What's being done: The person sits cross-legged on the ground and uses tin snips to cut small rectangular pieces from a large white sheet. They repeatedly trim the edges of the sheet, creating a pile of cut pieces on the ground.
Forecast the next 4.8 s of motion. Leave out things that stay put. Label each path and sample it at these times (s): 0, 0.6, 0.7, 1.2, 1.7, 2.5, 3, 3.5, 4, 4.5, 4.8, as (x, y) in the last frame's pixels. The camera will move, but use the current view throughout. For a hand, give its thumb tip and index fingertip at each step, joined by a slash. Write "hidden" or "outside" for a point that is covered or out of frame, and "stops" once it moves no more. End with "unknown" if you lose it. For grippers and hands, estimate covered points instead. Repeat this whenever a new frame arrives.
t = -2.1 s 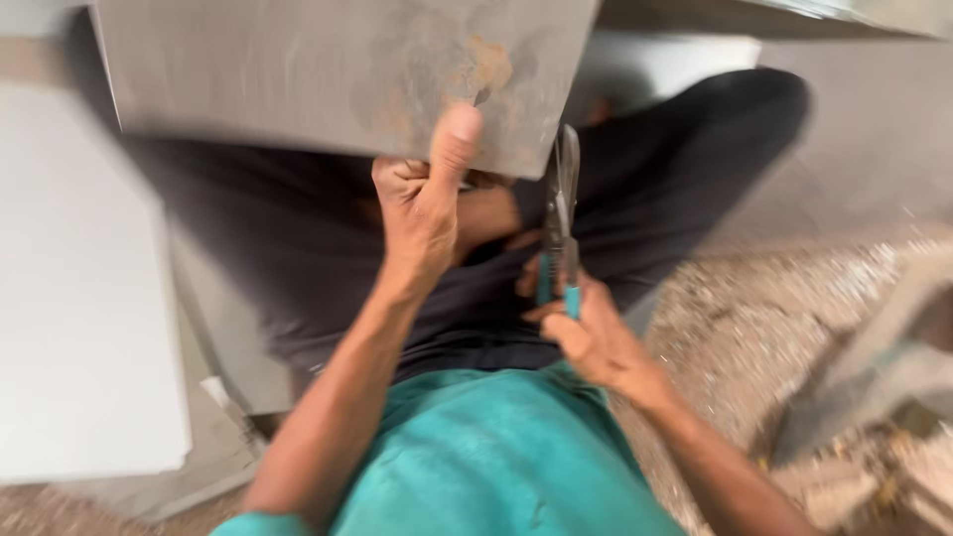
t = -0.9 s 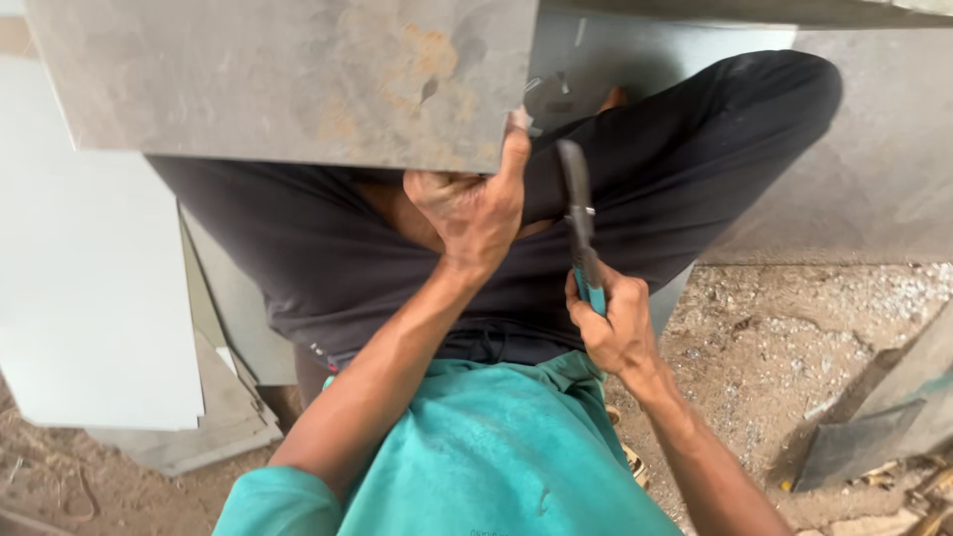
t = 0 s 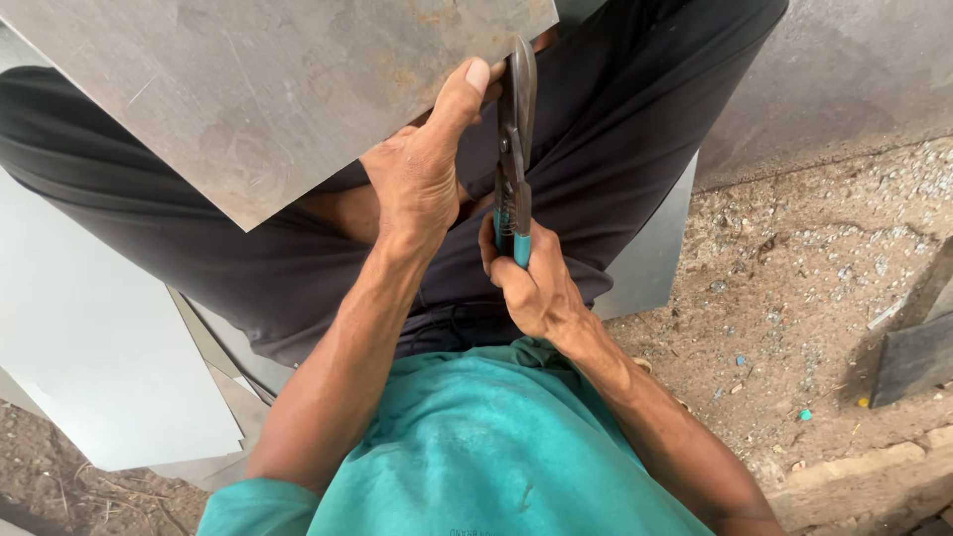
tin snips with teal handles: (514, 167) (455, 238) (409, 234) (408, 209) (530, 226) (455, 218) (558, 218) (437, 182) (433, 140) (596, 169) (568, 217)
gray metal sheet with rust stain: (276, 74) (156, 178) (173, 161) (174, 131) (215, 141) (320, 77) outside outside outside (365, 1) (402, 17)
left hand: (472, 79)/(463, 68) (134, 226)/(149, 226) (213, 261)/(142, 215) (241, 257)/(164, 201) (59, 221)/(71, 219) (192, 195)/(175, 192) (415, 113)/(408, 80) (203, 171)/(184, 142) (231, 196)/(193, 222) unknown
right hand: (501, 267)/(490, 255) (510, 308)/(473, 271) (473, 303)/(433, 262) (464, 261)/(458, 246) (571, 309)/(536, 270) (519, 267)/(516, 266) (574, 286)/(571, 286) (512, 250)/(475, 217) (518, 177)/(514, 175) (613, 241)/(608, 240) (586, 292)/(575, 277)

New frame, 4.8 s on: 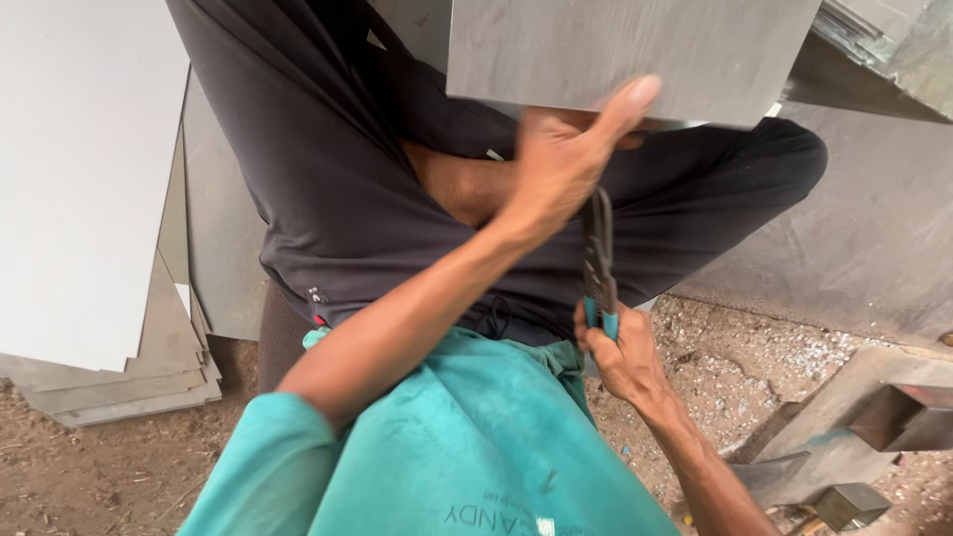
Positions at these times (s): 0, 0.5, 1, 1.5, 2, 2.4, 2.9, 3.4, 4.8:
tin snips with teal handles: (599, 268) (558, 206) (574, 220) (621, 225) (590, 264) (537, 217) (540, 214) (596, 245) (628, 225)
gray metal sheet with rust stain: (625, 52) (631, 72) (581, 61) (536, 51) (547, 56) (542, 53) (535, 47) (481, 32) outside
left hand: (629, 85)/(615, 125) (481, 115)/(485, 97) unknown
right hand: (592, 335)/(580, 321) (569, 289)/(555, 263) (601, 293)/(591, 283) (586, 309)/(573, 278) (577, 336)/(559, 301) (570, 306)/(530, 242) (569, 284)/(561, 272) (566, 306)/(559, 299) (594, 281)/(588, 270)

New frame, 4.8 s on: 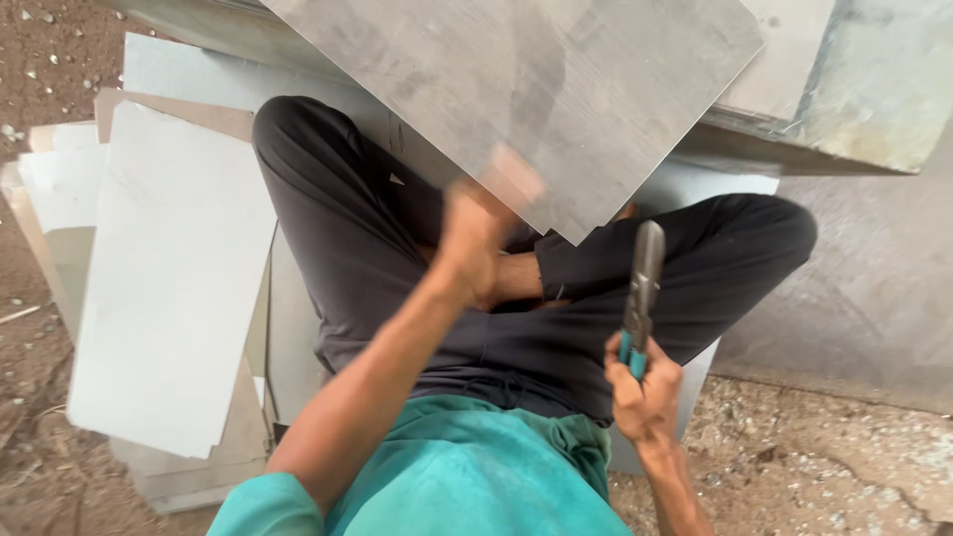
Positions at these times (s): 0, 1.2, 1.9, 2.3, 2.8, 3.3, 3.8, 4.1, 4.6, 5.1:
tin snips with teal handles: (640, 305) (564, 252) (498, 289) (509, 293) (599, 327) (576, 320) (590, 312) (618, 344) (594, 303) (590, 317)
gray metal sheet with rust stain: (543, 82) (163, 316) stops
gray metal sheet with dark smudges: (782, 52) hidden (547, 133) (548, 151) (453, 200) (448, 200) (405, 175) (412, 180) (491, 186) (502, 188)
right hand: (615, 361)/(610, 351) (565, 325)/(553, 308) (506, 373)/(491, 342) (517, 363)/(514, 358) (575, 410)/(566, 355) (549, 392)/(541, 352) (605, 369)/(614, 362) (588, 395)/(578, 386) (562, 382)/(551, 359) (557, 392)/(544, 367)

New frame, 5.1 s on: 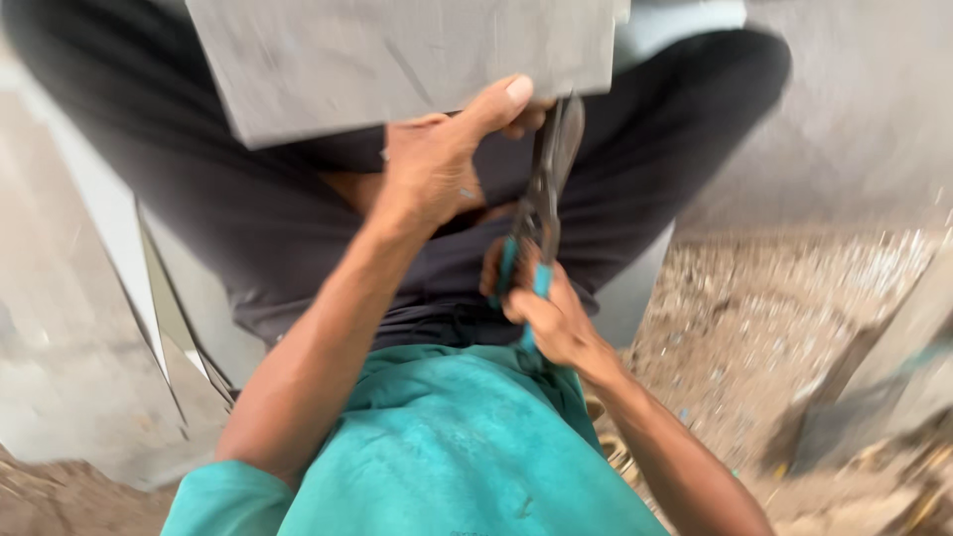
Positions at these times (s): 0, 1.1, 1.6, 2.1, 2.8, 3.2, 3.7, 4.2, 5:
tin snips with teal handles: (541, 208) (578, 180) (477, 225) (459, 208) (559, 231) (464, 186) (458, 149) (575, 196) (513, 167)
gray metal sheet with dark smudges: (402, 57) (379, 3) (472, 27) (476, 32) outside outside outside outside (490, 16)
left hand: (495, 92)/(495, 93) (405, 159)/(393, 88) (304, 148)/(294, 132) (307, 145)/(283, 141) (337, 25)/(355, 22) (277, 129)/(266, 101) (291, 146)/(247, 149) outside (356, 115)/(365, 94)
right hand: (515, 299)/(497, 273) (611, 255)/(593, 237) (519, 319)/(490, 274) (512, 272)/(509, 270) (553, 295)/(551, 295) (532, 258)/(495, 221) (525, 197)/(514, 188) (597, 263)/(592, 257) (549, 257)/(527, 231)

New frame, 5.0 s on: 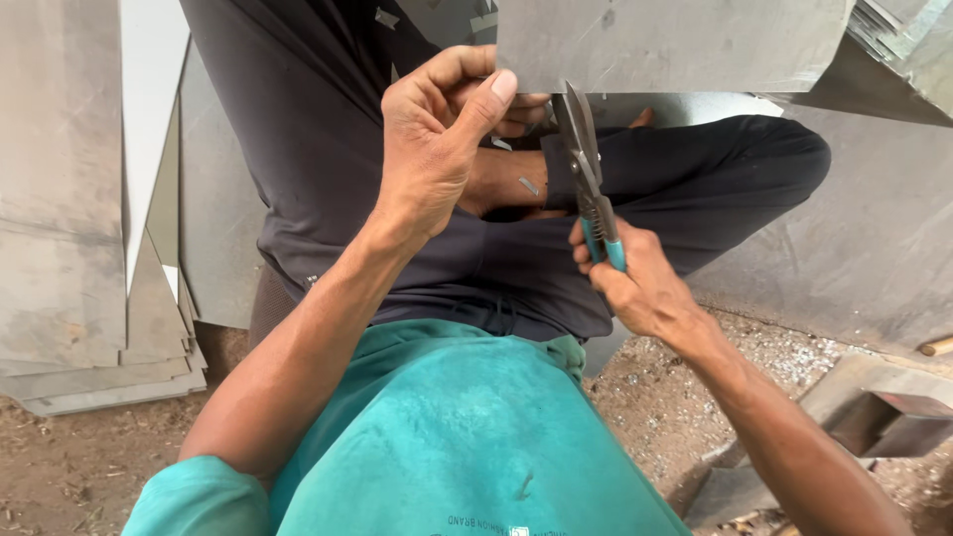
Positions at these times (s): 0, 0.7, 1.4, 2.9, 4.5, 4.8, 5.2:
tin snips with teal handles: (588, 182) (603, 213) (640, 220) (569, 202) (599, 217) (576, 193) (568, 242)
gray metal sheet with dark smudges: (670, 45) (663, 71) (443, 43) (553, 45) hidden outside (36, 145)
left hand: (508, 85)/(516, 70) outside/(497, 60) (673, 124)/(667, 116) (467, 98)/(455, 70) unknown
right hand: (599, 271)/(579, 243) (628, 283)/(615, 273) (611, 296)/(598, 285) (595, 270)/(588, 264) (565, 283)/(554, 271) (558, 263)/(543, 250) (560, 251)/(546, 236)

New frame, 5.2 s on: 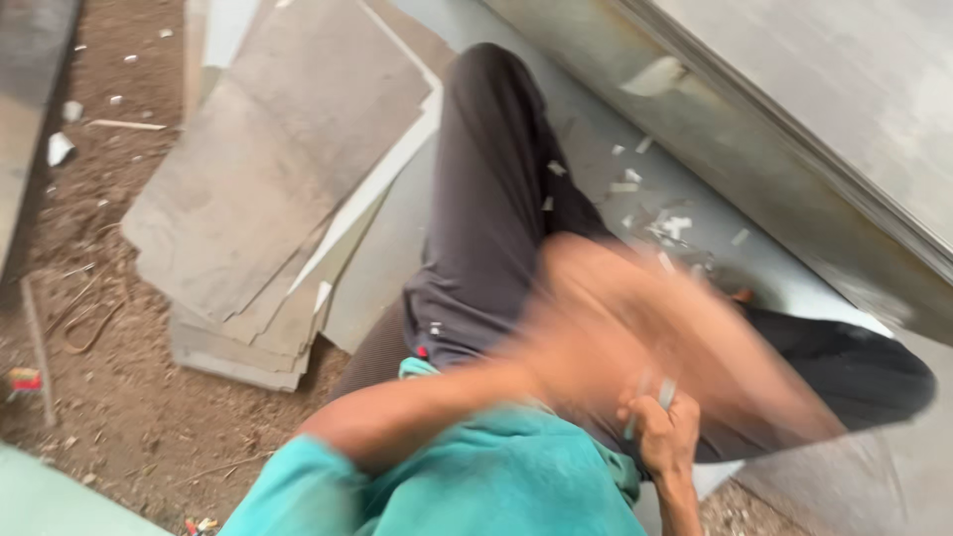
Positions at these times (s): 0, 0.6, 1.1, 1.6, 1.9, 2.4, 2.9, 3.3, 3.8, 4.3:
tin snips with teal handles: (652, 395) (677, 343) (687, 355) (627, 302) (628, 303) (706, 377) (691, 364) (688, 350) (717, 393) (719, 380)
plain gray metal sheet: (841, 82) (915, 91) (862, 116) (777, 173) (755, 178) (650, 201) (632, 206) (671, 198) (706, 229) (706, 245)
left hand: (708, 320)/(713, 298) (788, 48)/outside (620, 114)/(605, 113) (600, 218)/(602, 173) (607, 189)/(601, 184) (705, 268)/(701, 279) (702, 291)/(696, 283) (721, 263)/(708, 252) (755, 311)/(754, 311) (772, 326)/(772, 328)
right hand: (642, 400)/(632, 383) (645, 397)/(636, 380) (642, 390)/(634, 378) (608, 380)/(597, 345) (614, 372)/(608, 367) (659, 436)/(659, 375) (651, 425)/(647, 382) (694, 419)/(704, 409) (656, 436)/(652, 403) (658, 428)/(648, 412)

